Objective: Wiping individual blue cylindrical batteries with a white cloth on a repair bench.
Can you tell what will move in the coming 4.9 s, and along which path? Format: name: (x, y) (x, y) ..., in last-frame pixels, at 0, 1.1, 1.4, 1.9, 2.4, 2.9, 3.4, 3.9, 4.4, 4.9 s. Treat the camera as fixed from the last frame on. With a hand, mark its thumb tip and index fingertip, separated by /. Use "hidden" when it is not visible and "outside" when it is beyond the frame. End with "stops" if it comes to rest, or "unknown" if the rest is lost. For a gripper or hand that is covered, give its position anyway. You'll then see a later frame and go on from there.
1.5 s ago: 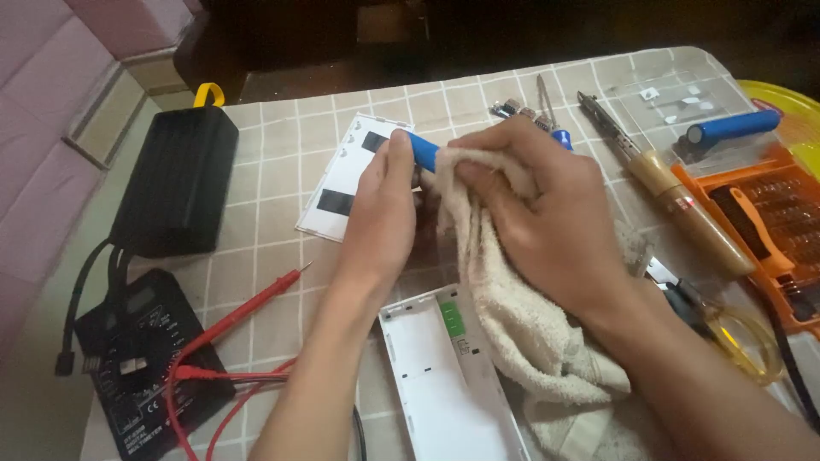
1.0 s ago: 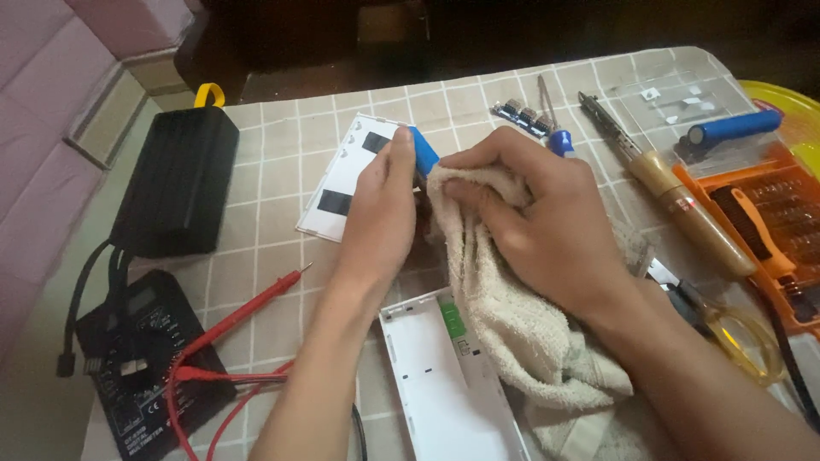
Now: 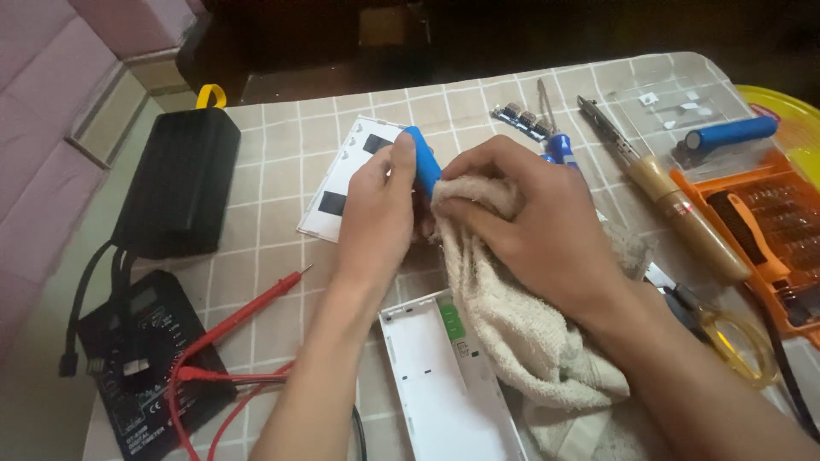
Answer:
blue cylindrical battery: (425, 163) (432, 167) (438, 166) (431, 163) (434, 166) (432, 149) (424, 144) (433, 141) (439, 157) (441, 156)
left hand: (406, 135)/(419, 186) (422, 135)/(421, 191) (430, 137)/(427, 191) (418, 133)/(426, 187) (423, 136)/(434, 172) (443, 144)/(452, 185) (441, 142)/(440, 171) (446, 144)/(444, 185) (426, 139)/(422, 195) (433, 144)/(442, 183)
right hand: (444, 203)/(448, 179) (438, 214)/(451, 188) (458, 200)/(462, 188) (439, 211)/(443, 184) (438, 218)/(449, 181) (448, 207)/(461, 186) (440, 212)/(460, 191) (446, 207)/(453, 194) (440, 205)/(458, 178) (442, 206)/(459, 178)

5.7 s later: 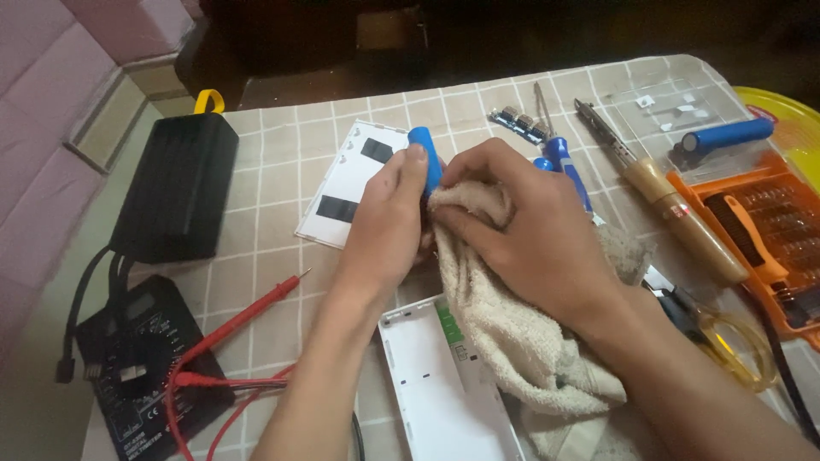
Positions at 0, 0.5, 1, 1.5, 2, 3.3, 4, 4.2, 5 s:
blue cylindrical battery: (430, 161) (433, 168) (431, 168) (440, 145) (439, 144) (434, 168) (457, 175) (472, 194) (415, 195)
off-white terry cloth: (516, 325) (518, 327) (518, 325) (518, 328) (518, 328) (518, 330) (531, 310) (534, 306) (523, 325)
left hand: (418, 145)/(425, 193) (424, 145)/(423, 199) (426, 146)/(416, 201) (447, 149)/(440, 200) (441, 149)/(419, 201) (428, 154)/(434, 167) (462, 167)/(487, 192) (461, 187)/(441, 232) (454, 170)/(460, 188)
right hand: (438, 211)/(447, 186) (443, 218)/(447, 186) (445, 197)/(450, 177) (442, 218)/(451, 189) (432, 219)/(445, 191) (438, 223)/(457, 195) (491, 133)/(504, 125) (510, 121)/(508, 141) (453, 193)/(465, 170)

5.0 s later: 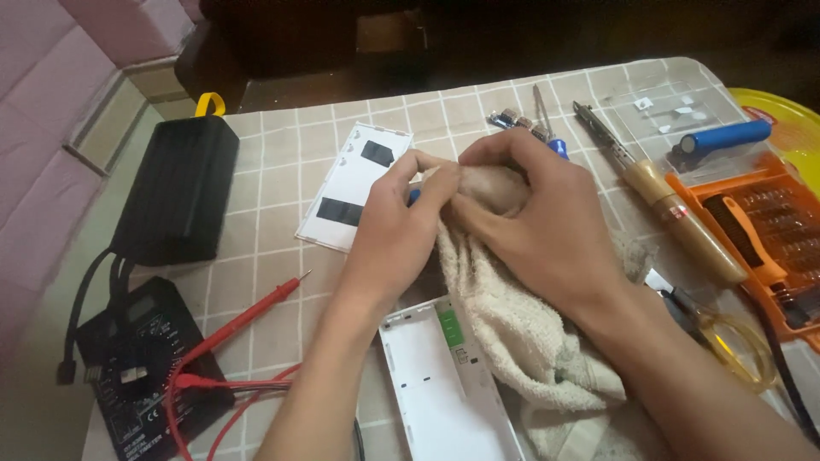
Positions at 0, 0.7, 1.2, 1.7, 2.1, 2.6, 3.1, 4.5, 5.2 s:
blue cylindrical battery: (415, 195) hidden hidden hidden hidden hidden (421, 172) hidden hidden
off-white terry cloth: (521, 323) (520, 320) (521, 320) (519, 320) (515, 318) (520, 306) (520, 312) stops
left hand: (453, 170)/(459, 188) (441, 160)/(441, 180) (457, 154)/(444, 191) (444, 161)/(440, 208) (441, 155)/(457, 208) (442, 138)/(424, 195) (411, 162)/(431, 190) (435, 149)/(413, 197) (434, 147)/(417, 220)
right hand: (452, 193)/(464, 170) (456, 188)/(451, 157) (445, 199)/(470, 173) (449, 196)/(459, 163) (438, 199)/(487, 200) (467, 162)/(453, 163) (438, 225)/(431, 166) (432, 226)/(468, 192) (444, 220)/(417, 195)

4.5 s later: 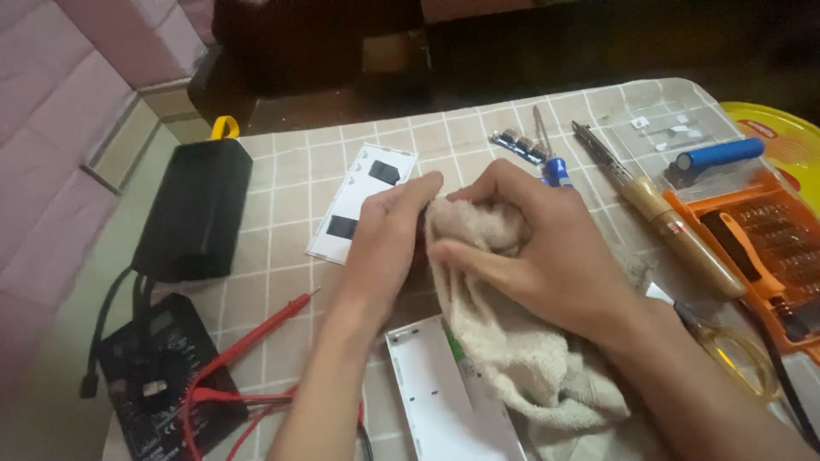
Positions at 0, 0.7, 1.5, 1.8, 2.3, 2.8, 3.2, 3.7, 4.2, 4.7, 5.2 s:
off-white terry cloth: (519, 336) (519, 338) (521, 337) (522, 332) (522, 330) (522, 331) (519, 328) (525, 327) (522, 333) (528, 324) (528, 321)
left hand: (439, 178)/(418, 224) (437, 176)/(422, 246) (441, 189)/(407, 242) (432, 184)/(416, 233) (431, 187)/(401, 230) (432, 182)/(399, 229) (428, 191)/(394, 226) (427, 186)/(404, 226) (436, 185)/(407, 230) (421, 175)/(409, 226) (426, 175)/(412, 225)
right hand: (437, 253)/(471, 219) (448, 248)/(422, 223) (444, 244)/(420, 232) (454, 214)/(439, 218) (444, 221)/(442, 227) (439, 242)/(439, 228) (444, 229)/(437, 216) (445, 219)/(446, 219) (436, 262)/(447, 227) (455, 215)/(446, 208) (451, 207)/(457, 218)

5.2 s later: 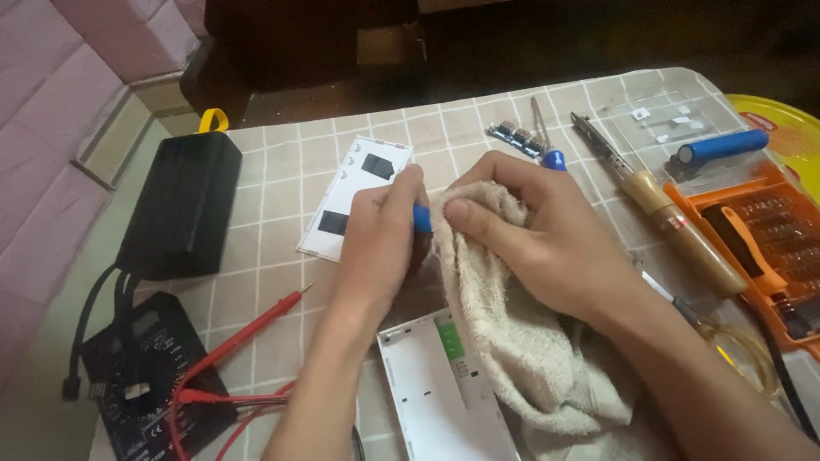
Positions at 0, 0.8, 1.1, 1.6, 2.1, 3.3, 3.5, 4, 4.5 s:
right hand: (443, 207)/(450, 217) (433, 232)/(435, 213) (447, 204)/(440, 216) (442, 223)/(438, 213) (450, 218)/(433, 206) (450, 211)/(444, 207) (432, 242)/(442, 217) (441, 217)/(447, 217) (466, 237)/(441, 216)

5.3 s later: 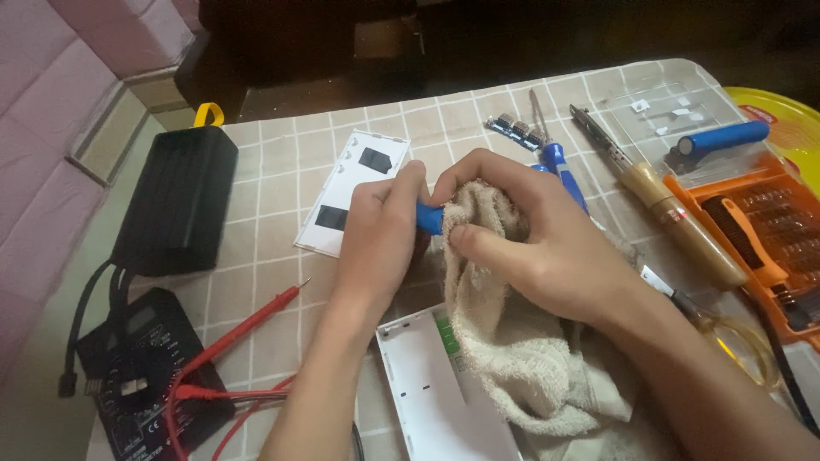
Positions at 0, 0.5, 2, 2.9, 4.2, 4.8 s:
right hand: (458, 232)/(440, 210) (441, 217)/(442, 212) (445, 197)/(434, 208) (435, 213)/(438, 211) (431, 235)/(437, 215) (435, 236)/(435, 212)

